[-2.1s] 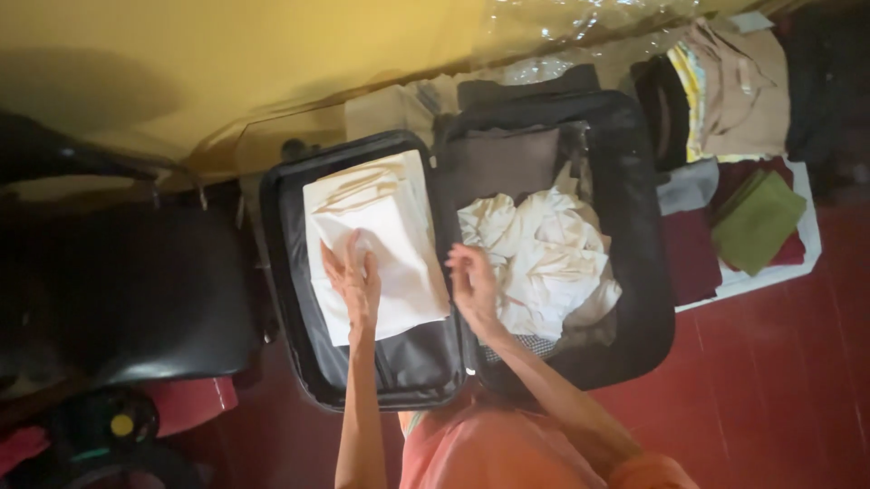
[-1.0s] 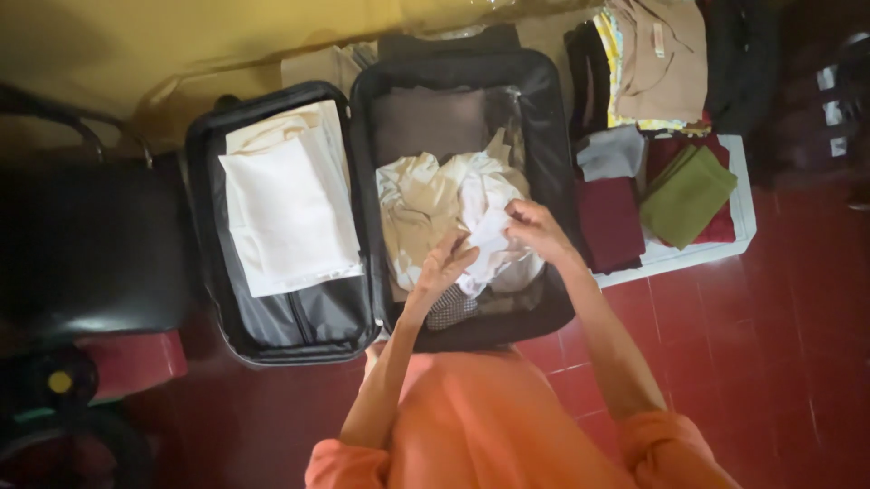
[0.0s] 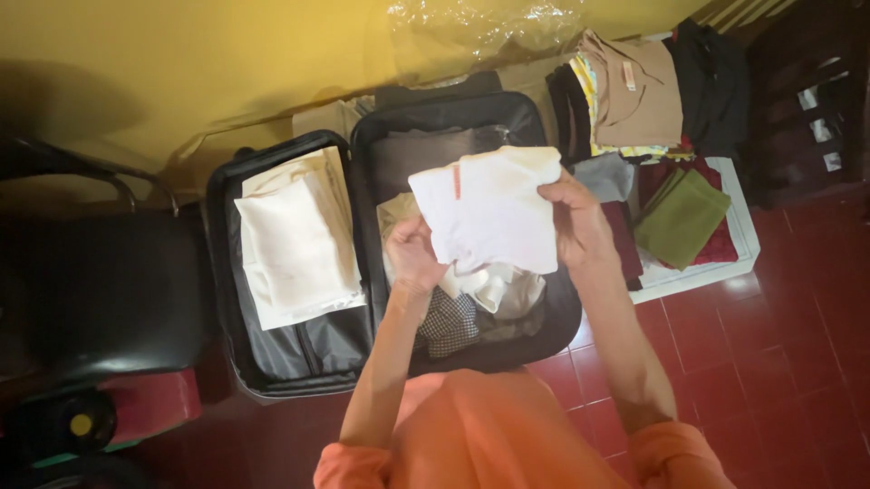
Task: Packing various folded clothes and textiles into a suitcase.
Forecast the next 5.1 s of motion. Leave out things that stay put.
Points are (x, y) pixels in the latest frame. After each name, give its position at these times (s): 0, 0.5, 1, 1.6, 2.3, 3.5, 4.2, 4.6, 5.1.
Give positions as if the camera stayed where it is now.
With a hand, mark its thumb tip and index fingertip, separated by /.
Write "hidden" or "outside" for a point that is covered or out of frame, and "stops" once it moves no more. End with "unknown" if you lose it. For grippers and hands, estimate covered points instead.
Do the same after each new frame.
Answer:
white long-sleeved shirt: (487, 215) (452, 192) (499, 289) (483, 253) (442, 277) (466, 237) (444, 178) (434, 212) (429, 204)
left hand: (414, 216)/(443, 201) (411, 183)/(435, 165) (476, 304)/(483, 287) (421, 256)/(423, 245) (449, 247)/(490, 237) (407, 163)/(436, 165) (421, 321)/(456, 301) (420, 347)/(445, 340) (436, 328)/(436, 321)
right hand: (543, 192)/(527, 158) (565, 180)/(559, 167) (520, 214)/(477, 212) (533, 198)/(499, 188) (505, 223)/(510, 207) (527, 195)/(508, 174) (514, 277)/(498, 260) (495, 316)/(482, 307) (462, 255)/(471, 241)

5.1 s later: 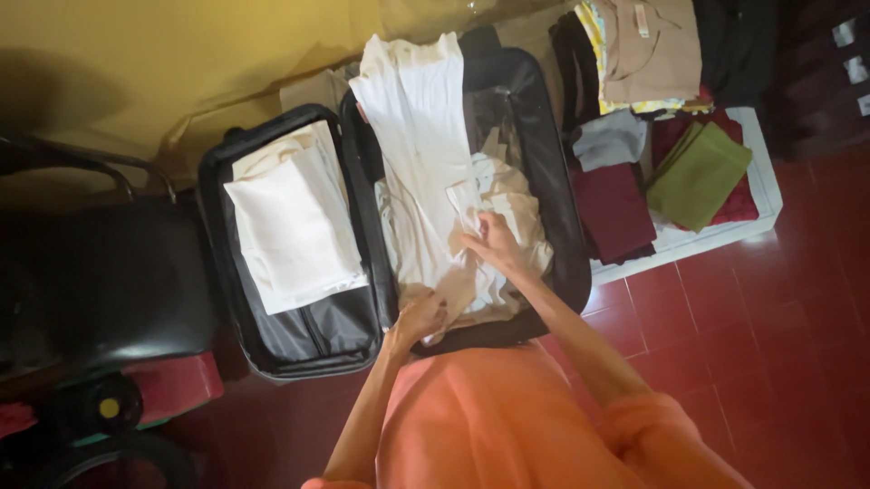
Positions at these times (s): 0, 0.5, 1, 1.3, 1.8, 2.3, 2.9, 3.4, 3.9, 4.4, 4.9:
white long-sleeved shirt: (428, 183) (431, 181) (431, 180) (419, 189) (420, 169) (432, 171) (431, 159) (420, 166) (419, 159) stops
left hand: (444, 310)/(444, 302) (459, 306)/(461, 282) (455, 308)/(449, 293) (464, 311)/(456, 291) (440, 249)/(431, 237) (383, 102)/(373, 114) (409, 64)/(382, 22) (374, 67)/(372, 64) (381, 75)/(382, 64) (380, 62)/(379, 55) (379, 58)/(378, 50)
right hand: (466, 235)/(475, 219) (470, 234)/(480, 219) (527, 228)/(530, 224) (456, 156)/(460, 145) (456, 72)/(460, 77) (443, 63)/(456, 65) (442, 47)/(451, 43) (440, 52)/(436, 41) (440, 43)/(443, 27) (414, 77)/(423, 44) (419, 76)/(430, 55)

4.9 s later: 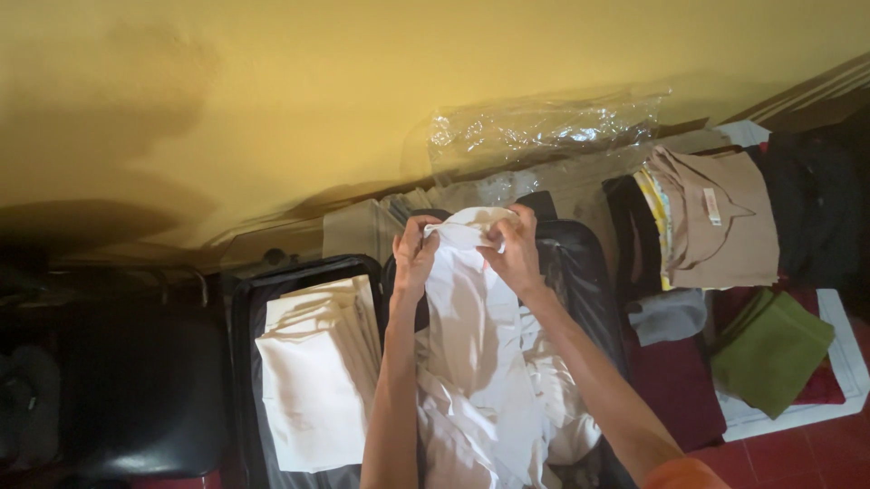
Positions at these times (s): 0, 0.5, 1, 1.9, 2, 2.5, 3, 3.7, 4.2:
white long-sleeved shirt: (476, 342) (476, 357) (476, 348) (474, 354) (473, 350) (477, 354) (481, 367) (480, 348) (474, 348)
left hand: (438, 234)/(438, 227) (428, 236)/(410, 216) (435, 383)/(438, 359) outside/(454, 447) outside/(454, 446) outside/(463, 454) outside/(488, 463) (466, 468)/(465, 454) outside/(445, 464)
right hand: (478, 252)/(492, 236) (507, 232)/(515, 223) (488, 319)/(491, 323) (500, 424)/(500, 407) (505, 430)/(503, 412) (488, 404)/(509, 373) (597, 448)/(588, 432) (501, 394)/(505, 375) (528, 475)/(522, 463)

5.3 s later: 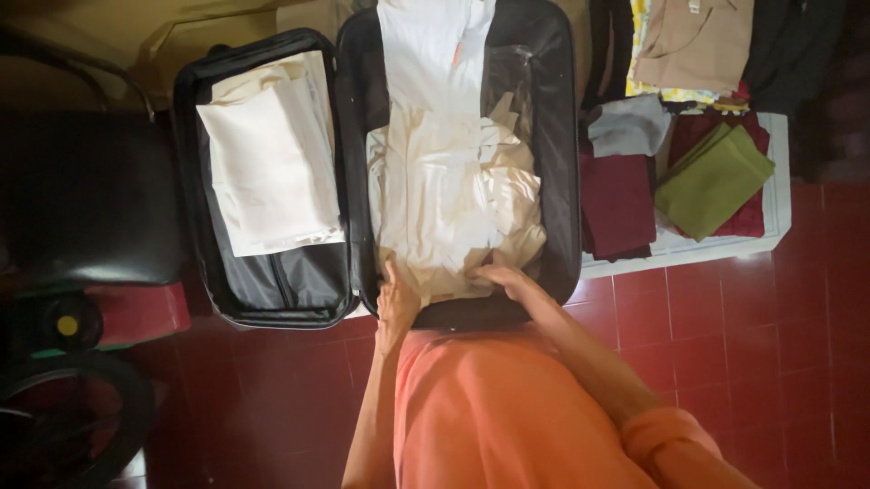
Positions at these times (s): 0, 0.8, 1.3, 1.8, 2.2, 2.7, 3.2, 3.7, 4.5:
white long-sleeved shirt: (438, 156) (447, 183) (448, 192) (443, 183) (440, 178) (433, 180) (433, 179) (436, 196) (437, 198)
left hand: (409, 280)/(389, 251) (421, 328)/(429, 300) (422, 340)/(423, 321) (439, 330)/(429, 316) (463, 306)/(425, 291) (370, 280)/(377, 269) (369, 290)/(373, 278) (345, 295)/(358, 281) (344, 297)/(357, 281)
right hand: (470, 272)/(478, 262) (520, 284)/(506, 272) (523, 298)/(526, 275) (495, 293)/(491, 272) (444, 239)/(448, 233) (426, 252)/(437, 221) (449, 242)/(423, 226) (528, 231)/(527, 220) (531, 245)/(524, 229)

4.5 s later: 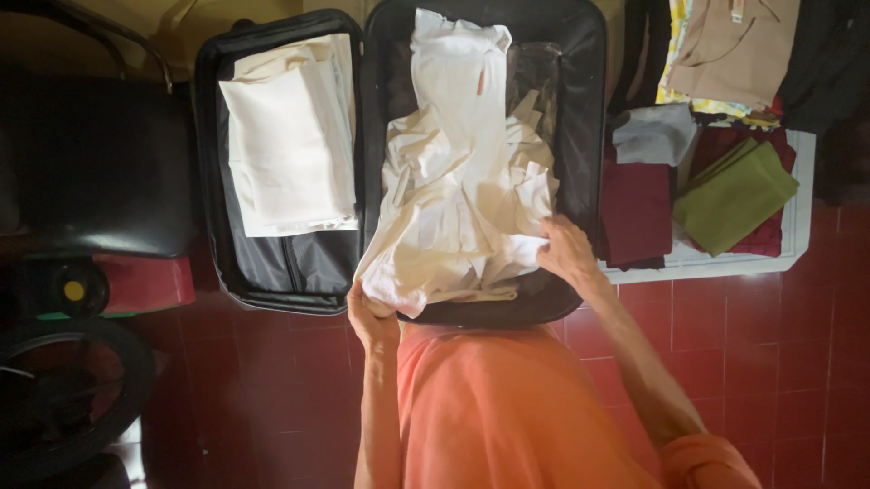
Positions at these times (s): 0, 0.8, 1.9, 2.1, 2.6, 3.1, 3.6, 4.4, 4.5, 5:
white long-sleeved shirt: (455, 190) (449, 176) (423, 155) (426, 141) (431, 140) (488, 139) (446, 214) (449, 186) (457, 169) (549, 221)
left hand: (354, 283)/(368, 268) (396, 274)/(392, 257) (364, 282)/(353, 278) (398, 237)/(398, 219) (459, 238)/(445, 199) (379, 192)/(383, 182) (360, 115)/(356, 101) (331, 66)/(322, 55) (319, 21)/outside (145, 438)/(153, 432)
right hand: (548, 245)/(541, 229) (486, 214)/(488, 208) (507, 105)/(509, 94) (436, 183)/(426, 124) (428, 135)/(424, 122) (625, 98)/(622, 52) (607, 108)/(617, 100) (614, 104)/(612, 99) (663, 60)/(675, 32) outside

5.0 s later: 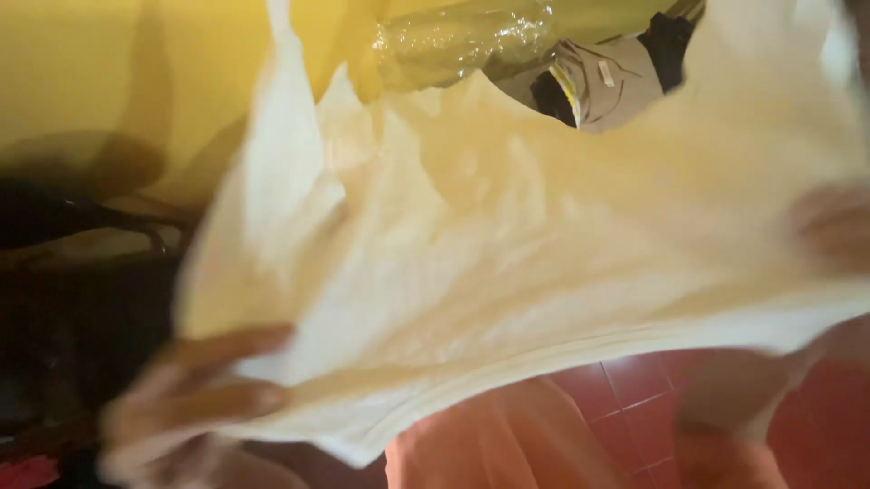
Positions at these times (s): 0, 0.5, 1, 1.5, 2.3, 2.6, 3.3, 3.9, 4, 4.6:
white long-sleeved shirt: (503, 231) (454, 230) (448, 222) (439, 222) (432, 230) (434, 214) (432, 203) (423, 206) stops
left hand: (267, 430)/(275, 416) (403, 358)/(403, 358) (497, 318)/(500, 291) (511, 344)/(511, 335) (501, 304)/(470, 308) (510, 310)/(509, 302) (464, 325)/(458, 308) (458, 326)/(436, 326) (459, 327)/(441, 325) (445, 326)/(439, 335)
right hand: (791, 209)/(778, 186) (527, 347)/(522, 343) (507, 313)/(503, 304) (571, 278)/(568, 271) (530, 124)/(528, 129) (546, 101)/(547, 100) (480, 72)/(488, 67) (473, 240)/(475, 234) (474, 249)/(478, 242) (468, 251)/(463, 245)

